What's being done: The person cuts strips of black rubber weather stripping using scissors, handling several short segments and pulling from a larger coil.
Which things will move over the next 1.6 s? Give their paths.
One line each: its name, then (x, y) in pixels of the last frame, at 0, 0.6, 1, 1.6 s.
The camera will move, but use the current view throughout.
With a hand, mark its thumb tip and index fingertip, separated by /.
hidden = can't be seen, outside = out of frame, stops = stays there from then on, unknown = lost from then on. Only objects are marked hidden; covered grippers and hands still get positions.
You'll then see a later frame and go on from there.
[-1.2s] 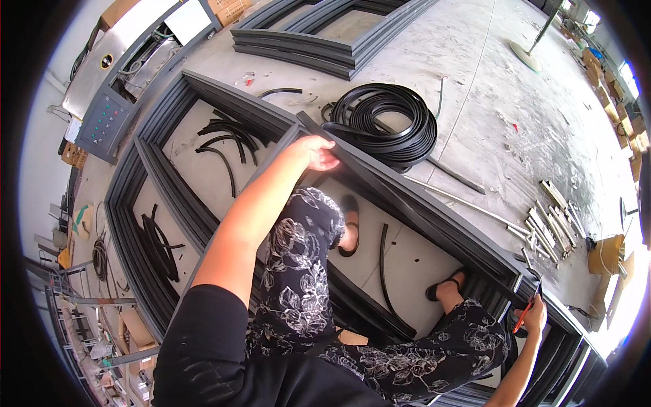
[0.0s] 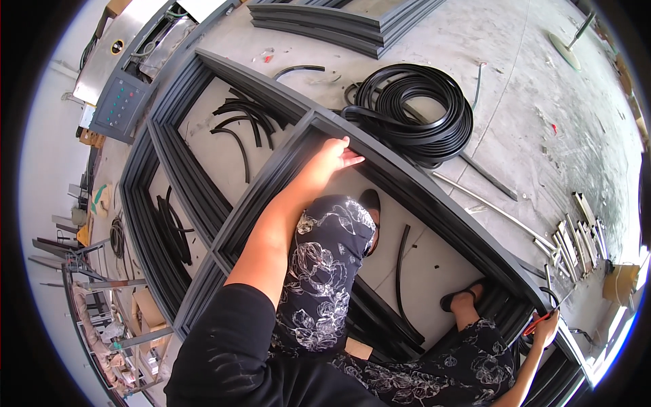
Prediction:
red-handled scissors: (539, 322) (539, 321) (538, 322) (520, 318)
right hand: (537, 316)/(553, 310) (535, 318)/(553, 310) (534, 320)/(551, 312) (518, 320)/(534, 314)

